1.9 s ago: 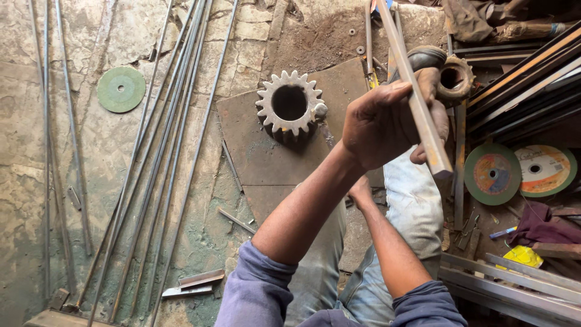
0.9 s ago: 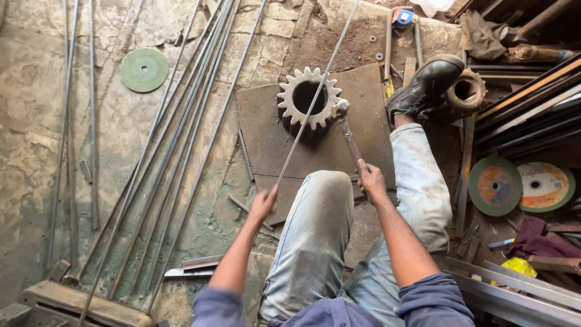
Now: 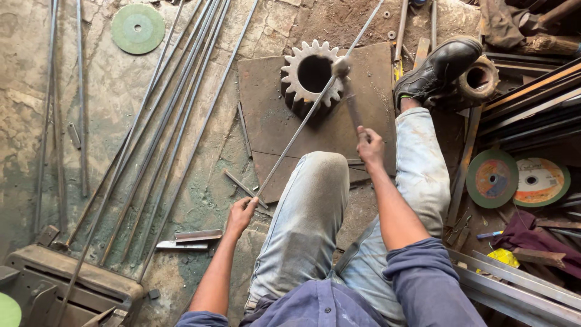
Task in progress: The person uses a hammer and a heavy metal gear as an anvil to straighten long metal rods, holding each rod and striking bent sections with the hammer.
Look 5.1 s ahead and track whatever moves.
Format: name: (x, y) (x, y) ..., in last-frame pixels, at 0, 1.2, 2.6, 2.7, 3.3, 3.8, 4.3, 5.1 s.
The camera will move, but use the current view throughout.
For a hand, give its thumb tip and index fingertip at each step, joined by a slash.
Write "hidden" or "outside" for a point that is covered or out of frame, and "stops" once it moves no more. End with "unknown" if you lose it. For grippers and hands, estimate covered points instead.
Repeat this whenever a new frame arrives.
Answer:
hammer with metal handle: (352, 107) (356, 123) (356, 121) (356, 121) (361, 135) (372, 101) (355, 107) (362, 111)
long square metal rod: (325, 91) (326, 67) (509, 19) (507, 22) (388, 41) (333, 74) (334, 76) (483, 1)
left hand: (256, 199)/(256, 206) (292, 142)/(290, 131) (507, 81)/(524, 117) (505, 83)/(528, 118) (355, 104)/(371, 118) (287, 164)/(285, 172) (286, 166)/(285, 175) (475, 98)/(503, 42)
right hand: (359, 126)/(357, 134) (360, 139)/(357, 153) (357, 141)/(355, 155) (358, 142)/(354, 154) (358, 144)/(355, 155) (376, 132)/(366, 142) (360, 127)/(363, 127) (360, 134)/(359, 141)

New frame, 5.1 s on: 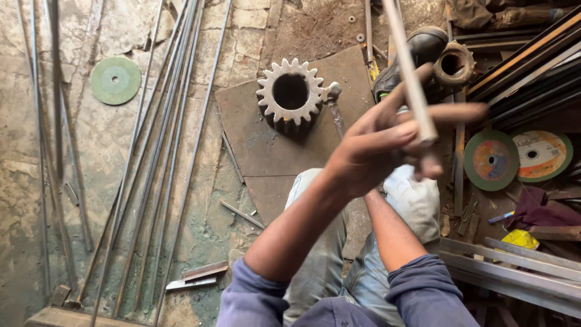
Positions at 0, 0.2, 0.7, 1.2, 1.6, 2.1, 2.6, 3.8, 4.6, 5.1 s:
hammer with metal handle: (340, 125) (338, 126) (336, 127) (335, 128) (336, 131) (337, 129) (340, 136) (335, 135) (332, 135) (330, 131)
long square metal rod: (397, 32) (420, 27) (425, 20) (317, 53) (307, 64) (322, 24) (317, 50) (304, 73) outside outside
left hand: (408, 126)/(432, 61) (438, 100)/(470, 83) (436, 80)/(459, 107) (288, 173)/(291, 190) (267, 184)/(266, 189) (277, 152)/(274, 160) (291, 133)/(287, 141) (288, 136)/(284, 139) (445, 51)/(459, 101) (448, 50)/(481, 68)
right hand: (342, 148)/(343, 154) (341, 147)/(343, 154) (341, 144)/(345, 149) (342, 147)/(343, 155) (342, 148)/(342, 160) (343, 149)/(343, 162) (347, 155)/(340, 165) (341, 155)/(349, 162) (340, 159)/(343, 158) (338, 162)/(341, 156)

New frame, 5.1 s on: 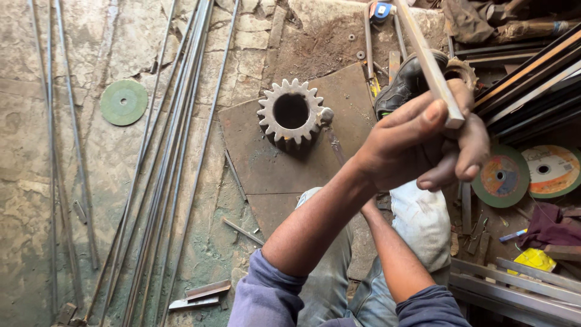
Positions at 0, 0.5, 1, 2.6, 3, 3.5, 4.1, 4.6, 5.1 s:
hammer with metal handle: (337, 150) (341, 164) (344, 149) hidden (358, 203) (342, 163) (345, 168) (353, 185) (350, 186)
long square metal rod: (416, 36) (307, 97) (314, 89) (313, 94) (379, 115) (405, 109) (406, 111) (315, 89) (290, 125)
left hand: (432, 100)/(464, 116) (283, 203)/(285, 214) (290, 182)/(291, 189) (320, 185)/(339, 150) (399, 211)/(414, 152) (429, 169)/(462, 168) (443, 159)/(459, 190) (307, 144)/(318, 145) (247, 254)/(241, 256)
right hand: (345, 180)/(348, 173) (344, 185)/(351, 192) (354, 177)/(350, 187) unknown

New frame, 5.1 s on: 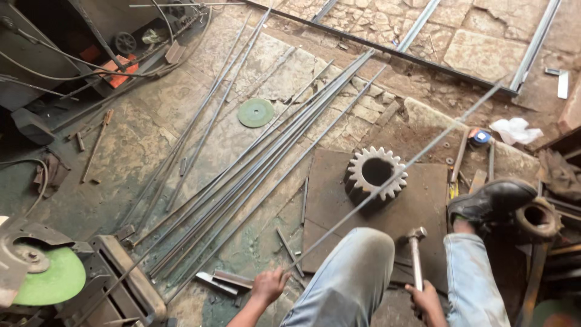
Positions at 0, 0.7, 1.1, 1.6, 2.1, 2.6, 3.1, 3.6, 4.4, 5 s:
hammer with metal handle: (417, 265) (411, 262) (414, 271) (425, 258) (406, 211) (399, 226) (410, 257) (402, 300) (408, 247) (413, 256)
long square metal rod: (386, 183) (402, 168) (397, 177) (380, 202) (384, 196) (393, 169) (398, 170) (520, 157) (549, 146) (413, 157)
left hand: (291, 271)/(283, 270) (369, 204)/(363, 193) (356, 210)/(352, 210) (318, 247)/(314, 251) (298, 262)/(294, 264) (350, 220)/(351, 208) (353, 231)/(352, 236) (501, 227)/(532, 222) (543, 204)/(564, 227) (343, 232)/(337, 242)
right hand: (402, 281)/(412, 283) (400, 288)/(412, 285) (399, 285)/(412, 277) (411, 278)/(422, 267) (405, 227)/(416, 221) (401, 252)/(409, 249) (402, 270)/(401, 272) (401, 268)/(405, 269) (400, 271)/(403, 273) (407, 270)/(409, 269)

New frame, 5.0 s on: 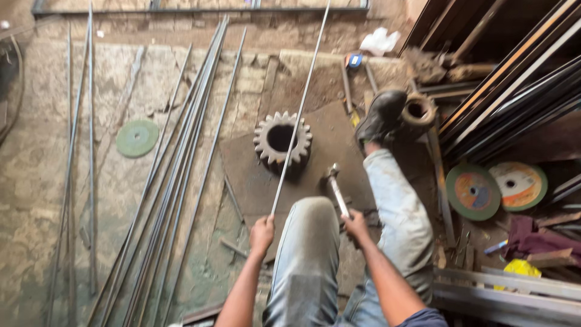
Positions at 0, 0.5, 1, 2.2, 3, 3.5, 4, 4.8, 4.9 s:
hammer with metal handle: (340, 197) (327, 152) (314, 172) (333, 191) (340, 175) (345, 176) (349, 178) stops
long square metal rod: (300, 111) (290, 135) (278, 135) (36, 236) (68, 173) stops
long square metal rod: (210, 159) (210, 159) (210, 159) (210, 159) (203, 145) (208, 158) (248, 119) (268, 108) (268, 110)
left hand: (272, 214)/(273, 224) (267, 220)/(269, 226) (269, 222)/(273, 232) (73, 267)/(59, 272) (183, 269)/(170, 267) (190, 271)/(183, 274) (242, 235)/(242, 243) (251, 208)/(243, 212) (249, 210)/(241, 215)
right hand: (340, 212)/(341, 209) (335, 185)/(337, 168) (327, 190)/(328, 182) (333, 199)/(335, 201) (351, 176)/(355, 166) (357, 174)/(363, 166) (357, 189)/(362, 180) stops

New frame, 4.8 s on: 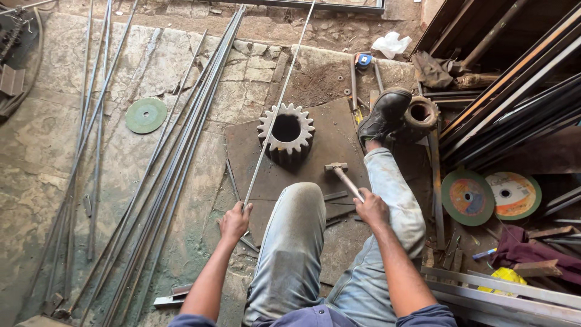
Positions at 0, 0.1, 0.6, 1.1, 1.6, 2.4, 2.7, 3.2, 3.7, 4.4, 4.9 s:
hammer with metal handle: (350, 186) (351, 186) (350, 187) (355, 196) (359, 205) (355, 201) (347, 194) (346, 193) (339, 199) (324, 148) (332, 132)
long square metal rod: (277, 111) (277, 112) (280, 104) (331, 80) (349, 73) (348, 69) (312, 93) (289, 123) (304, 124) (307, 120) (305, 135)
left hand: (250, 205)/(242, 208) (248, 207)/(240, 211) (240, 199)/(238, 205) (334, 156)/(350, 130) (352, 117)/(374, 127) (348, 106)/(377, 121) (303, 152)/(315, 161) (261, 214)/(262, 217) (283, 175)/(285, 179) (274, 197)/(275, 203) (263, 232)/(264, 238)
right hand: (354, 199)/(359, 190) (354, 200)/(360, 191) (354, 202)/(358, 192) (355, 205)/(359, 195) (358, 206)/(364, 206) (353, 207)/(356, 199) (351, 209)/(355, 199) (352, 210)/(357, 200) (340, 205)/(335, 212) (327, 169)/(326, 171) (336, 160)/(336, 158)

